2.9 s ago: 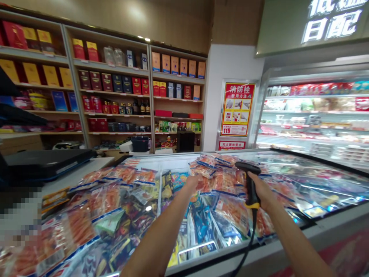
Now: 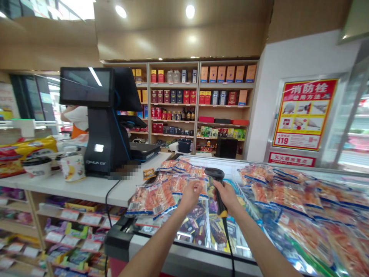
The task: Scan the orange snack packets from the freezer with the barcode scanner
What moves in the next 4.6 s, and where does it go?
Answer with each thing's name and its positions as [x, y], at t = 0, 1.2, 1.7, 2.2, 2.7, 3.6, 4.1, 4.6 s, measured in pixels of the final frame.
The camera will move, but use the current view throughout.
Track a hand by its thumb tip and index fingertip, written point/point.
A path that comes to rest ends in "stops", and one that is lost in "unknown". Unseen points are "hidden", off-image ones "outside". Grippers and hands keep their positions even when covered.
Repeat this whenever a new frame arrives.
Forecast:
black and yellow barcode scanner: [218, 188] [168, 178] [168, 194] [170, 192] [178, 188] [186, 190] [189, 196] [162, 186]
orange snack packet with blue edges: hidden [253, 173] [241, 173] [226, 198] [224, 201] [227, 197] [226, 174] [207, 172]
left hand: [200, 186]/[202, 184] [175, 176]/[174, 183] [173, 185]/[173, 191] [178, 189]/[176, 193] [185, 185]/[182, 189] [193, 188]/[191, 191] [197, 196]/[193, 203] [170, 183]/[165, 190]
right hand: [213, 180]/[213, 187] [259, 170]/[262, 176] [248, 171]/[243, 170] [221, 195]/[218, 188] [229, 190]/[238, 185] [229, 186]/[230, 194] [231, 169]/[231, 172] [212, 166]/[212, 170]

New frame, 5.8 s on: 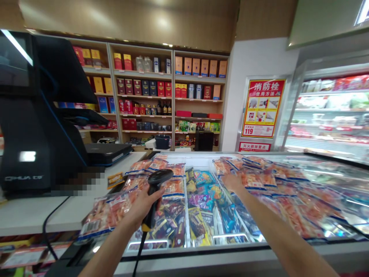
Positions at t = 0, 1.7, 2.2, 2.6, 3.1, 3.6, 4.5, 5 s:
black and yellow barcode scanner: [155, 192] [144, 199] [154, 203] [153, 197] [165, 204] [139, 201] [74, 214] [131, 196]
orange snack packet with blue edges: hidden [204, 182] [205, 167] [199, 162] [210, 159] [199, 159] [136, 182] hidden
left hand: [166, 189]/[160, 193] [154, 195]/[150, 201] [164, 203]/[159, 207] [164, 196]/[159, 201] [175, 210]/[171, 210] [150, 200]/[144, 205] [94, 203]/[87, 217] [145, 193]/[138, 203]

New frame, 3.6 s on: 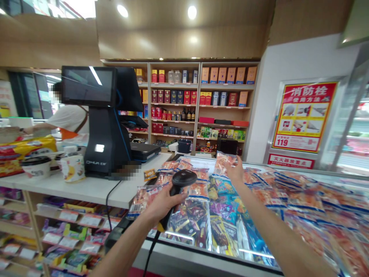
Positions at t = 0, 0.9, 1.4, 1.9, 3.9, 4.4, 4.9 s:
black and yellow barcode scanner: [177, 192] [133, 192] [169, 188] [187, 190] [206, 199] [181, 186] [163, 182]
orange snack packet with blue edges: [225, 165] [167, 178] hidden hidden hidden hidden hidden
orange snack packet with blue edges: hidden hidden hidden [258, 195] hidden [225, 175] [182, 178]
left hand: [186, 194]/[180, 196] [145, 187]/[140, 197] [180, 188]/[173, 195] [198, 190]/[191, 197] [217, 203]/[208, 209] [192, 184]/[187, 188] [173, 179]/[169, 190]
right hand: [225, 162]/[235, 156] [167, 176]/[170, 171] [234, 177]/[236, 172] [255, 188]/[255, 183] unknown

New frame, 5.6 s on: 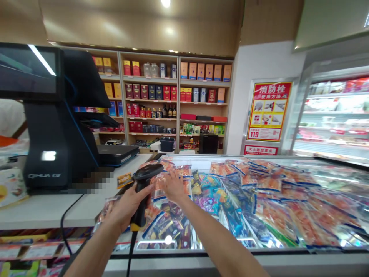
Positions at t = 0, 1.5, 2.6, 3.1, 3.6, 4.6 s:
black and yellow barcode scanner: [143, 189] [169, 191] [187, 191] [159, 183] [147, 185] [197, 194]
orange snack packet with blue edges: hidden hidden hidden [202, 163] [175, 170] hidden
left hand: [157, 184]/[151, 193] [180, 190]/[173, 198] [197, 191]/[190, 196] [172, 180]/[165, 185] [160, 180]/[154, 187] [208, 193]/[201, 198]

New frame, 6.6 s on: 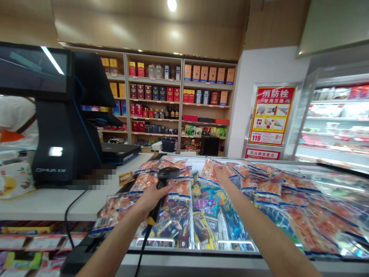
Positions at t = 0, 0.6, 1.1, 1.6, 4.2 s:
black and yellow barcode scanner: [162, 188] [151, 187] [182, 185] [194, 185] [187, 190]
orange snack packet with blue edges: [210, 171] [178, 185] [192, 190] hidden hidden
left hand: [174, 185]/[168, 189] [164, 183]/[157, 189] [192, 183]/[186, 190] [204, 185]/[197, 189] [198, 188]/[191, 193]
right hand: [215, 165]/[215, 168] [184, 178]/[193, 171] [218, 176]/[220, 170] [223, 182]/[222, 180] unknown

